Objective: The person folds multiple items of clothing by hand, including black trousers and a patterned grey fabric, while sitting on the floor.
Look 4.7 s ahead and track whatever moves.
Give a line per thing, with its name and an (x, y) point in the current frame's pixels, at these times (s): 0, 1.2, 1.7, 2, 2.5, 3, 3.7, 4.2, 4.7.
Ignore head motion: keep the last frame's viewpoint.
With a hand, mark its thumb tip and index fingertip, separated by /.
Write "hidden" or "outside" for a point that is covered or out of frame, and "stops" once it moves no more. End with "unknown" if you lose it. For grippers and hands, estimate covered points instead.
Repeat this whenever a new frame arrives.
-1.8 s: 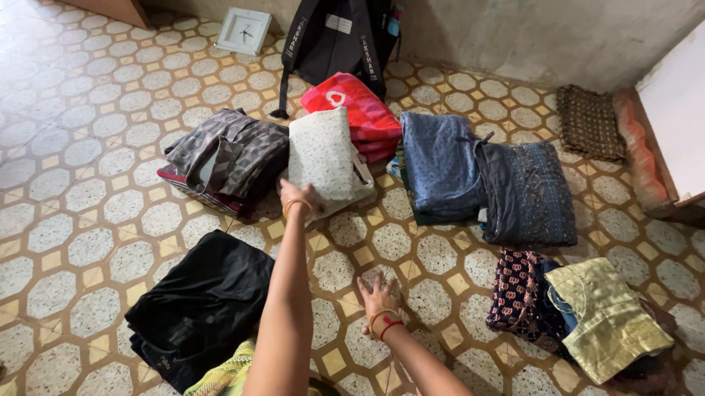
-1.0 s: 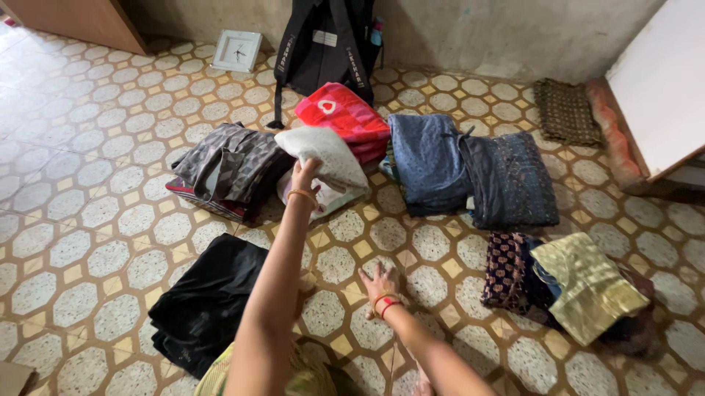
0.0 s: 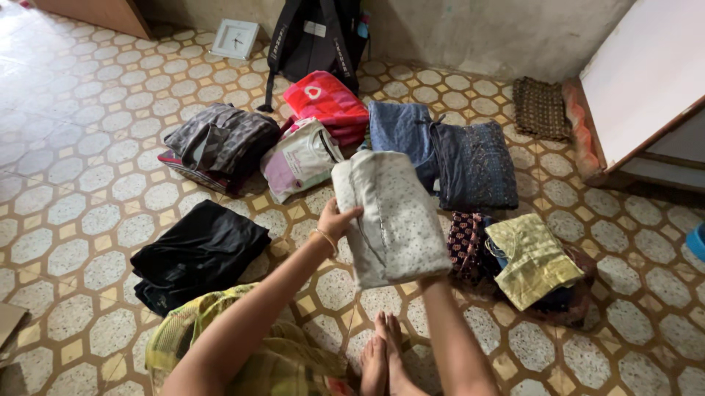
light grey patterned fabric: (390, 218) (372, 268) (373, 268) (371, 274) (373, 264) (378, 264) (376, 260) (373, 264) (380, 262)
left hand: (361, 208)/(350, 199) (367, 214)/(368, 220) (348, 241)/(340, 243) (367, 217)/(369, 221) (342, 236)/(333, 226) (354, 277)/(354, 273) (334, 207)/(341, 223) (377, 231)/(382, 211) (358, 238)/(345, 218)
right hand: (422, 215)/(411, 214) (377, 238)/(380, 243) (369, 242)/(374, 255) (363, 251)/(366, 247) (394, 237)/(393, 242) (402, 238)/(393, 246) (360, 245)/(363, 246) (369, 244)/(378, 228) (397, 259)/(428, 249)

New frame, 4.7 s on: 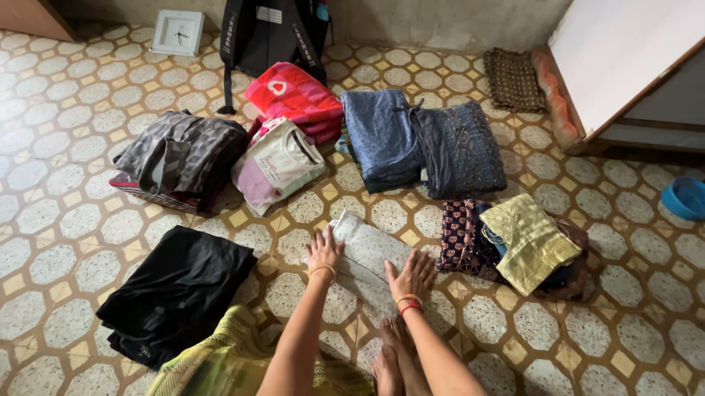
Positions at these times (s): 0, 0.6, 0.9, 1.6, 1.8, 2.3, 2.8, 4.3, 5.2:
light grey patterned fabric: (369, 262) (371, 249) (389, 180) (490, 107) (464, 141) stops
black trousers: (176, 288) (176, 288) (176, 288) (176, 288) (176, 288) (176, 288) (176, 288) (324, 262) (332, 250)
left hand: (344, 242)/(327, 223) (365, 207)/(354, 204) (432, 217)/(428, 207) (344, 276)/(322, 234) (340, 270)/(319, 233) (337, 269)/(319, 236) (258, 237)/(251, 232) (301, 229)/(296, 216) (304, 252)/(291, 240)
right hand: (387, 260)/(417, 244) (365, 198)/(377, 207) (423, 174)/(423, 183) (518, 130)/(508, 139) (482, 174)/(477, 182) (357, 274)/(351, 239) (354, 299)/(350, 251) (381, 258)/(384, 252) (359, 266)/(351, 262)

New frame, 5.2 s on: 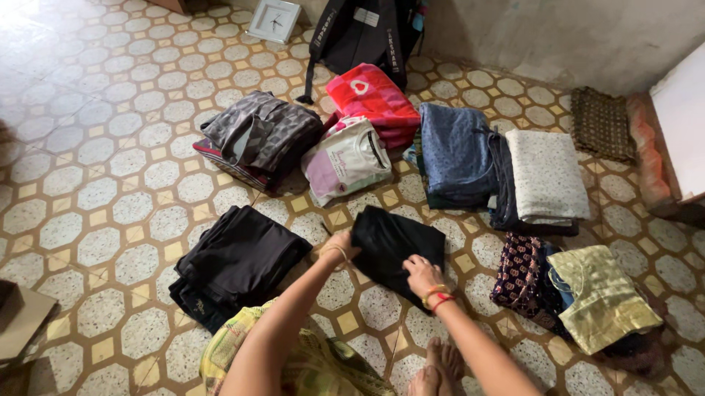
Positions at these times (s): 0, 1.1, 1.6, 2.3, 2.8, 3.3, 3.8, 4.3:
black trousers: (397, 253) (453, 272) (511, 267) (561, 224) (509, 258) (465, 263) (453, 274) (450, 274)
left hand: (361, 249)/(350, 234) (410, 273)/(409, 252) (450, 228)/(450, 215) (515, 198)/(511, 176) (468, 261)/(472, 241) (441, 269)/(432, 247) (465, 261)/(455, 255) (433, 249)/(446, 245)
right hand: (413, 275)/(405, 269) (511, 229)/(505, 222) (601, 203)/(577, 197) (657, 165)/(644, 170) (582, 206)/(578, 197) (539, 214)/(534, 209) (513, 218)/(506, 210) (495, 231)/(492, 222)

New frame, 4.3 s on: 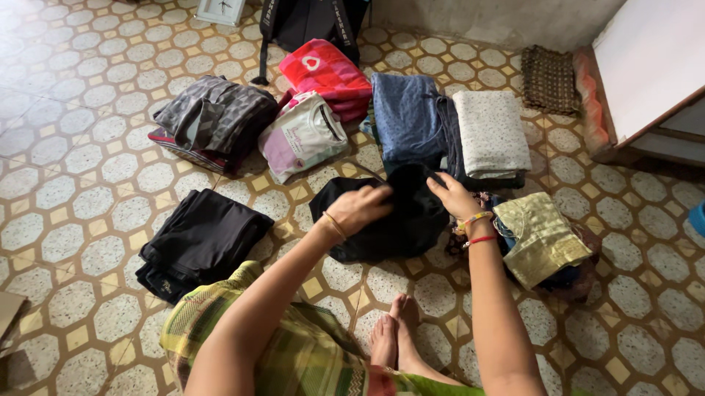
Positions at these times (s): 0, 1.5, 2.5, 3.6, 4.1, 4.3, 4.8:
black trousers: (386, 223) (379, 213) (400, 211) (411, 188) (435, 243) (429, 238) (418, 233)
left hand: (370, 202)/(381, 197) (416, 219)/(418, 210) (367, 192)/(359, 180) (356, 149)/(351, 123) (460, 206)/(474, 190) (439, 196)/(452, 177) (441, 187)/(436, 129)
right hand: (429, 182)/(429, 175) (426, 191)/(425, 186) (478, 183)/(478, 181) (513, 176)/(517, 160) (494, 177)/(468, 147) (473, 169)/(462, 118) (458, 186)/(460, 149)

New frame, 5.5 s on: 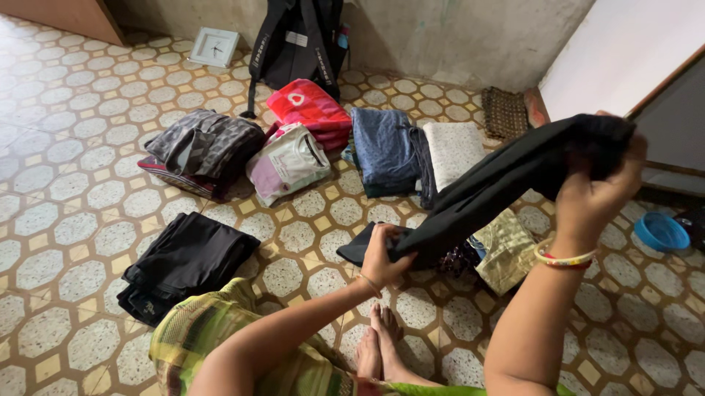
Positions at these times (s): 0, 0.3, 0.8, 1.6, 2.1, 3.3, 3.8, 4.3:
black trousers: (485, 198) (499, 221) (519, 207) (497, 211) (511, 214) (471, 196) (388, 197) (335, 264)
left hand: (414, 258)/(401, 232) (448, 323)/(433, 310) (429, 274)/(424, 265) (402, 249)/(398, 239) (428, 304)/(421, 280) (291, 208)/(290, 201) (187, 182)/(175, 181) (186, 225)/(176, 212)
right hand: (578, 145)/(598, 129) (604, 152)/(654, 140) (638, 149)/(687, 136) (611, 157)/(654, 135) (621, 153)/(663, 139) (621, 168)/(658, 157) (578, 188)/(609, 186) (446, 215)/(457, 214)

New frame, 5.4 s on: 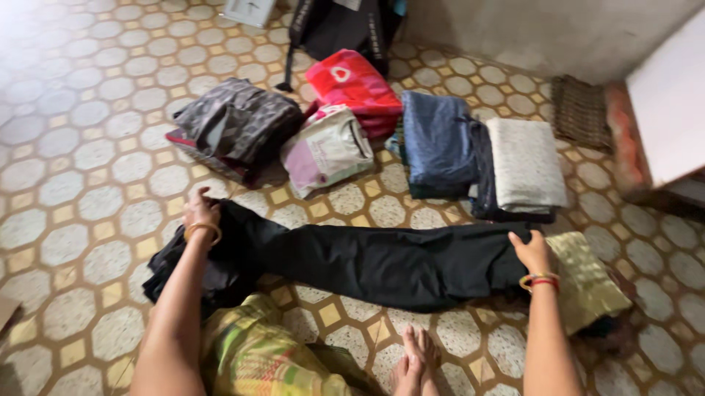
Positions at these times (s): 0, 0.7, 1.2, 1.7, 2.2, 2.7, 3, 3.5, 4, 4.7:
black trousers: (369, 264) (358, 250) (359, 255) (394, 261) (408, 257) (404, 258) (398, 258) (389, 245) (388, 248) (406, 251)
left hand: (222, 207)/(206, 191) (199, 191)/(187, 188) (206, 165)/(192, 172) (365, 180)/(366, 185) (367, 195)/(362, 201) (338, 241)/(318, 242) (336, 241)/(321, 236) (329, 233)/(312, 210) (319, 235)/(312, 222) (438, 258)/(430, 231)
right hand: (508, 230)/(524, 229) (514, 228)/(520, 237) (512, 210)/(534, 205) (421, 246)/(425, 243) (429, 245)/(442, 251) (479, 236)/(494, 232) (472, 243)/(487, 239) (434, 240)/(451, 221) (465, 238)/(482, 231) (490, 242)/(487, 245)

